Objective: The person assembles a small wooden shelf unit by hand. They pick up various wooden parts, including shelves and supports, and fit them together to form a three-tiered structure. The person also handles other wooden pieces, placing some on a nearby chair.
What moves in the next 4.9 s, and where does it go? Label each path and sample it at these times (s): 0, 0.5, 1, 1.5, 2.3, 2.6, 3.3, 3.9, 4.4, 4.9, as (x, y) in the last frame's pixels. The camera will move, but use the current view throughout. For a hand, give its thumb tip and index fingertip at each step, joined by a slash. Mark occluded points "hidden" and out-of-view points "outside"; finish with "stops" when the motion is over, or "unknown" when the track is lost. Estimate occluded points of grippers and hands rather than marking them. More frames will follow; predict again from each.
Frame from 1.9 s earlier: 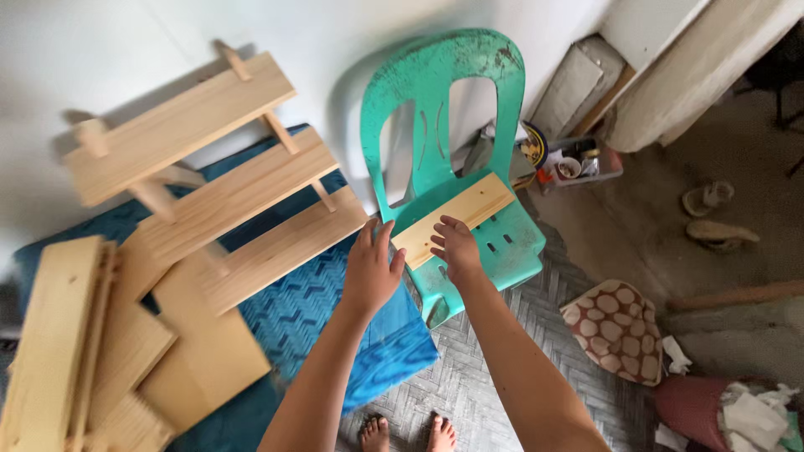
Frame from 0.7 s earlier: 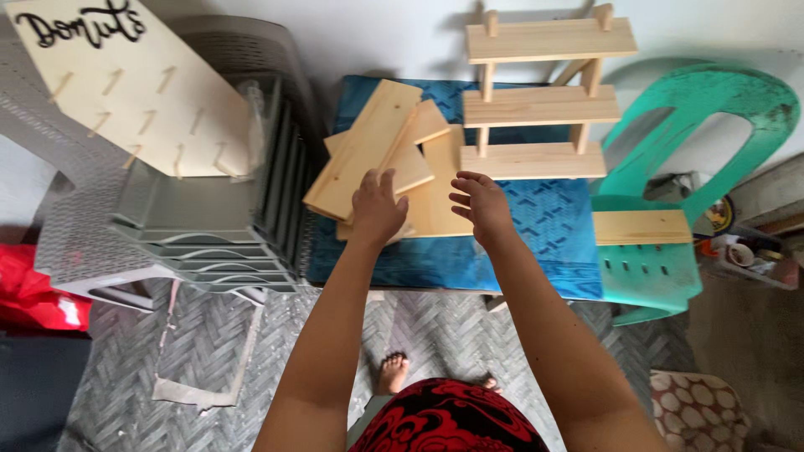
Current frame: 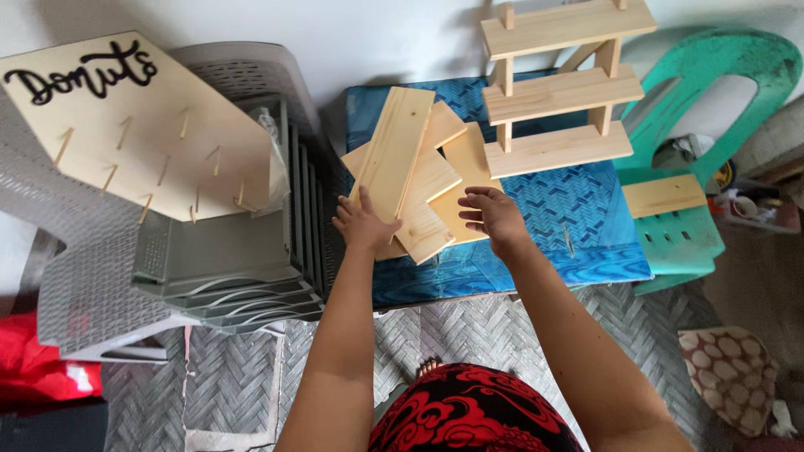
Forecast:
pine plank with small knots: (393, 153) (385, 158) (432, 106) (581, 124) (800, 217) (778, 217) (693, 209) (656, 205) (661, 210) (669, 199)
left hand: (404, 221)/(358, 180) (394, 216)/(348, 173) (415, 219)/(369, 168) (512, 224)/(500, 159) (704, 223)/(705, 180) (707, 214)/(705, 178) (678, 197)/(671, 171) (663, 193)/(656, 170) stops
right hand: (472, 196)/(467, 191) (476, 197)/(469, 192) (455, 182)/(451, 178) (538, 191)/(541, 181) (752, 249)/(748, 239) (737, 245)/(731, 241) (654, 232)/(651, 230) (618, 229)/(616, 229) (617, 235)/(615, 235) (622, 231)/(620, 232)

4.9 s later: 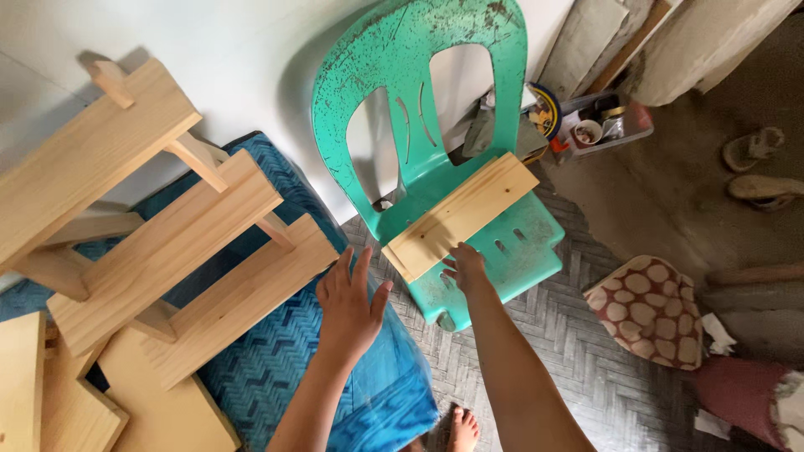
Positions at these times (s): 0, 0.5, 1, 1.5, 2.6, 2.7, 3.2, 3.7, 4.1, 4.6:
pine plank with dark end knot: (19, 395) (19, 395) (19, 395) (19, 395) (19, 395) (19, 395) outside outside outside outside
left hand: (388, 284)/(365, 250) (367, 316)/(333, 279) (290, 376)/(233, 351) outside outside outside outside outside outside outside
right hand: (451, 248)/(457, 241) (442, 256)/(446, 241) (369, 302)/(368, 280) (195, 401)/(201, 368) outside outside outside outside outside outside

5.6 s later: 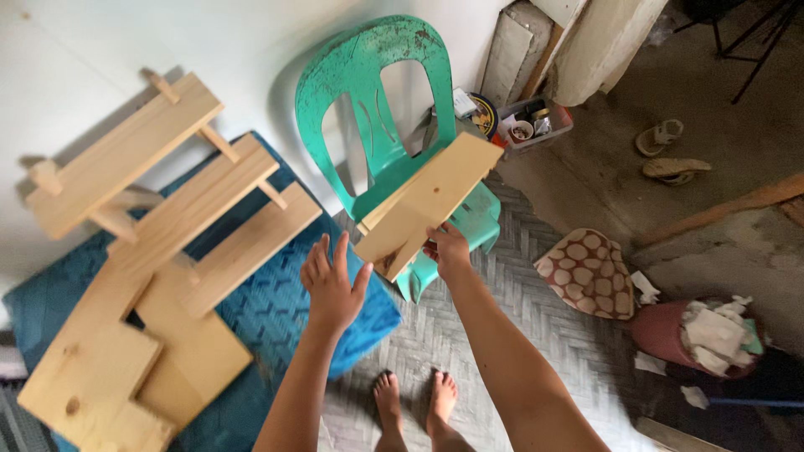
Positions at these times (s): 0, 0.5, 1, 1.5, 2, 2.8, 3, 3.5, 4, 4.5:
pine plank with dark end knot: (430, 205) (421, 196) (419, 188) (408, 189) stops
left hand: (368, 268)/(343, 235) (369, 224)/(351, 197) (368, 221)/(351, 196) (365, 221)/(348, 195) (352, 234)/(330, 206) (250, 334)/(198, 323) (205, 378)/(149, 376) outside outside outside
right hand: (429, 226)/(430, 221) (420, 216)/(422, 215) (419, 217)/(422, 213) (417, 213)/(418, 215) (403, 205)/(401, 202) (278, 281)/(276, 262) (229, 315)/(230, 296) (148, 387)/(153, 369) (183, 398)/(199, 368) (153, 419)/(158, 409)

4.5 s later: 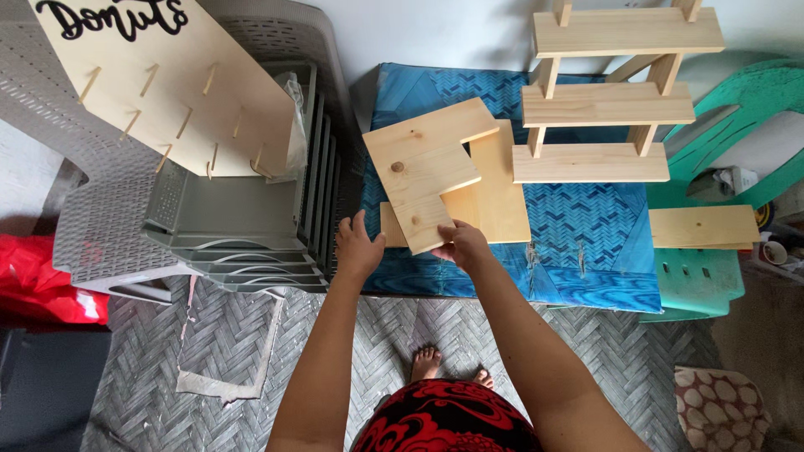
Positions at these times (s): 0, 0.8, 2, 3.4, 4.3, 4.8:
knotty stepped wooden panel: (422, 166) (411, 135) (694, 205) outside (793, 213) (722, 209)
left hand: (383, 237)/(359, 211) (382, 200)/(376, 196) (624, 239)/(632, 224) outside outside (753, 182)/(748, 175)
right hand: (442, 225)/(437, 222) (448, 214)/(443, 205) outside outside outside outside

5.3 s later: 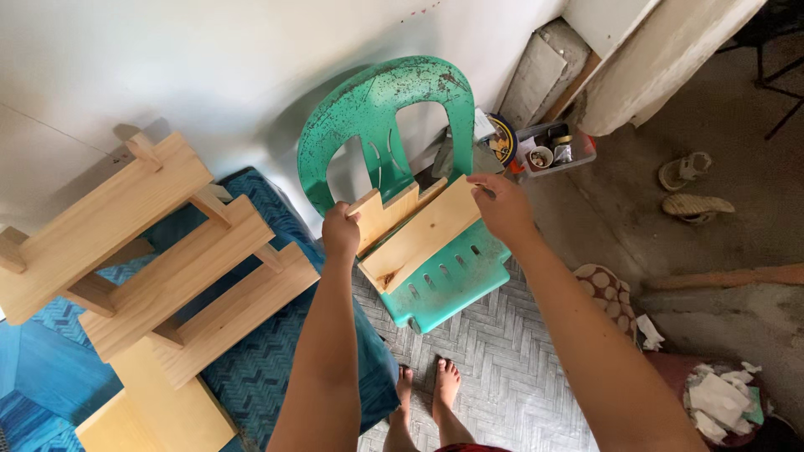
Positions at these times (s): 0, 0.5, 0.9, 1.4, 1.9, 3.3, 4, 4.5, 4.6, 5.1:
knotty stepped wooden panel: (388, 216) (386, 209) (381, 209) (380, 207) (361, 192) stops
smooth stepped wooden panel: (157, 408) (157, 408) (157, 408) (157, 408) (157, 408) (157, 408) (159, 407) (154, 428) (150, 442) outside
left hand: (357, 214)/(351, 209) (346, 217)/(343, 193) (340, 211)/(329, 189) (341, 210)/(323, 191) (367, 199)/(353, 177) outside outside outside outside outside
right hand: (473, 191)/(471, 178) (470, 193)/(466, 182) (468, 196)/(466, 185) (464, 195)/(462, 184) (447, 193)/(444, 181) (167, 403)/(171, 389) (193, 438)/(203, 391) (180, 448)/(195, 403) (185, 450)/(199, 408) outside/(136, 443)

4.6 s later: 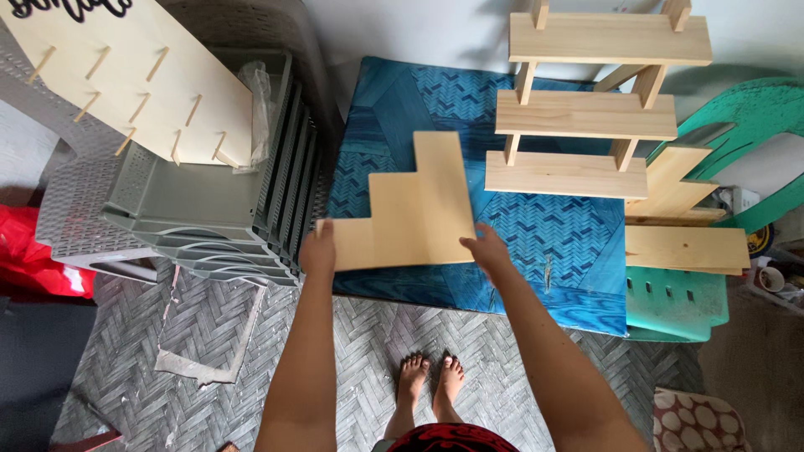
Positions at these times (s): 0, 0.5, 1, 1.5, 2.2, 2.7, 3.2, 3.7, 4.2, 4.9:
smooth stepped wooden panel: (415, 216) (408, 183) (523, 181) (646, 246) outside outside (793, 231) (742, 237) (714, 246) (720, 240)
left hand: (330, 217)/(322, 236) (290, 201)/(305, 215) (386, 174)/(396, 183) (615, 204)/(613, 151) outside outside (778, 222)/(769, 212) (731, 228)/(725, 221) (698, 236)/(692, 228) (696, 237)/(704, 221)
right hand: (462, 241)/(478, 226) (478, 217)/(479, 208) (608, 228)/(602, 218) (734, 328)/(730, 315) outside outside outside outside outside outside

